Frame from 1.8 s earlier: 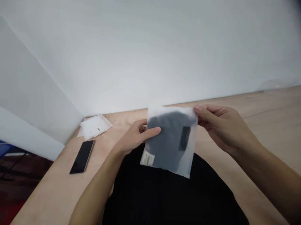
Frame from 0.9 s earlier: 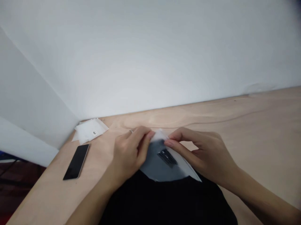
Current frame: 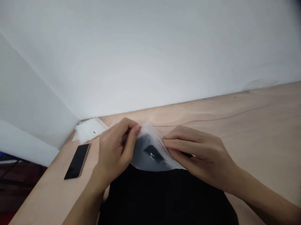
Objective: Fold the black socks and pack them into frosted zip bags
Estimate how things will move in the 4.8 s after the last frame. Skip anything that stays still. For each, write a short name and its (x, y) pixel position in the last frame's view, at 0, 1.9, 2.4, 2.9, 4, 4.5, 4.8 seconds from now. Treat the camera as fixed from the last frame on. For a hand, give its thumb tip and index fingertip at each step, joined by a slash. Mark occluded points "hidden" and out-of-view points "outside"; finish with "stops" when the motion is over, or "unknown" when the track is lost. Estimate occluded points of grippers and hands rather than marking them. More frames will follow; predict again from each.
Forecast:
frosted zip bag: (153, 151) (138, 128) (110, 127) (95, 126) (89, 130) stops
black sock: (150, 154) (157, 154) (180, 133) (176, 128) (150, 129) (158, 185) (155, 189)
left hand: (135, 125)/(137, 137) (125, 116)/(133, 124) unknown
right hand: (166, 147)/(155, 149) (160, 168)/(156, 168) (170, 140)/(179, 141) (168, 137)/(175, 135) (185, 122)/(183, 125) (192, 177)/(191, 174) (177, 189)/(173, 180)

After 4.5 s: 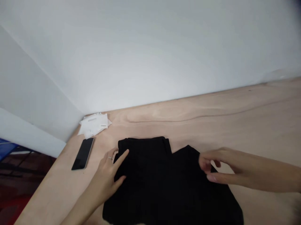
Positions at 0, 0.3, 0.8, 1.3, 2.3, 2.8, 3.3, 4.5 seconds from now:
black sock: (162, 178) (159, 182) (155, 183) (154, 178) (182, 149) (177, 171) (174, 185) (161, 187)
left hand: (121, 173)/(129, 151) (131, 169)/(136, 168) (132, 157)/(135, 160) (134, 143)/(135, 148) (158, 187)/(157, 183) unknown
right hand: (198, 172)/(197, 169) (182, 183)/(177, 174) (174, 177)/(168, 169) (163, 222)/outside (173, 110)/(150, 102) unknown

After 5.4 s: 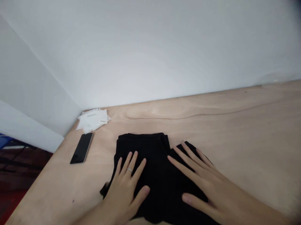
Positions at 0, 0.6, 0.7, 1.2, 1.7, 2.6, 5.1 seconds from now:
black sock: (162, 178) (162, 178) (162, 178) (162, 178) (162, 173) (168, 154) (165, 168)
stack of black socks: (165, 186) (165, 186) (165, 186) (165, 186) (165, 183) (169, 164) (156, 116)
left hand: (144, 184)/(146, 159) (155, 184)/(150, 152) (155, 184)/(150, 152) (144, 197)/(142, 161) (121, 155)/(117, 156) (131, 134)/(128, 127) (113, 170)/(116, 171)
right hand: (182, 193)/(170, 159) (155, 173)/(148, 147) (155, 170)/(148, 146) (184, 199)/(169, 163) (199, 161)/(196, 152) (194, 140)/(187, 126) (211, 176)/(211, 177)

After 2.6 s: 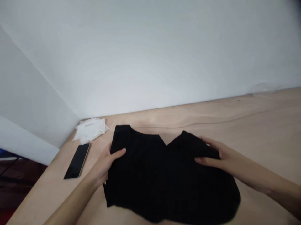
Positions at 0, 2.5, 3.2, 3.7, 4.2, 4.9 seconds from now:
black sock: (165, 172) (163, 187) (165, 182) (164, 180) (159, 180) (159, 185)
stack of black socks: (168, 180) (154, 126) stops
left hand: (128, 147)/(125, 139) (109, 187)/(112, 188) (123, 167)/(122, 165) (149, 214)/(159, 186) (134, 187)/(145, 177) (125, 157)/(129, 158)
right hand: (193, 154)/(185, 137) (212, 194)/(213, 195) (207, 177)/(205, 177) (185, 221)/(165, 187) (184, 207)/(167, 183) (170, 161)/(167, 161)

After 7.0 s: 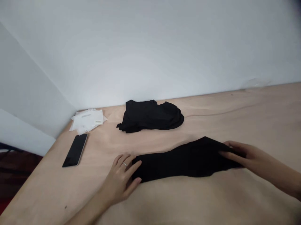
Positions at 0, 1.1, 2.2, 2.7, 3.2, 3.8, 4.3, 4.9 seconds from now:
frosted zip bag: (89, 119) (89, 119) (89, 119) (90, 119) (92, 120) (111, 150) (119, 152) (132, 162)
black sock: (179, 161) (158, 165) (158, 170) (167, 181) (176, 163) (174, 161) (172, 159) (173, 162)
left hand: (137, 177)/(142, 163) (141, 181)/(147, 168) (140, 182)/(134, 171) (106, 120)/(102, 118) (95, 130)/(97, 130) (109, 162)/(110, 161) (124, 163)/(123, 171) (142, 167)/(142, 175)

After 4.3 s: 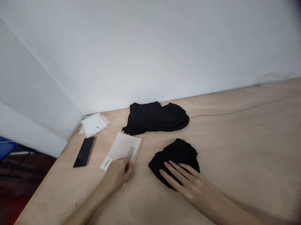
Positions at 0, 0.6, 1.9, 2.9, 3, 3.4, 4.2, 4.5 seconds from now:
frosted zip bag: (122, 154) (133, 163) (133, 163) (139, 162) (140, 162) stops
black sock: (175, 161) (176, 164) (171, 166) (164, 170) (162, 170) (153, 169) (141, 159) (143, 158)
left hand: (128, 165)/(128, 172) (146, 168)/(146, 177) (146, 166)/(151, 155) (152, 171)/(155, 156) (152, 166)/(157, 156) (150, 167)/(156, 153) (154, 170)/(156, 153) (148, 163)/(151, 146)
right hand: (179, 180)/(161, 172) (171, 186)/(156, 174) (169, 175)/(150, 167) (173, 182)/(159, 165) (175, 182)/(157, 168) (160, 173)/(150, 166) (155, 200)/(150, 177) (159, 197)/(149, 165)

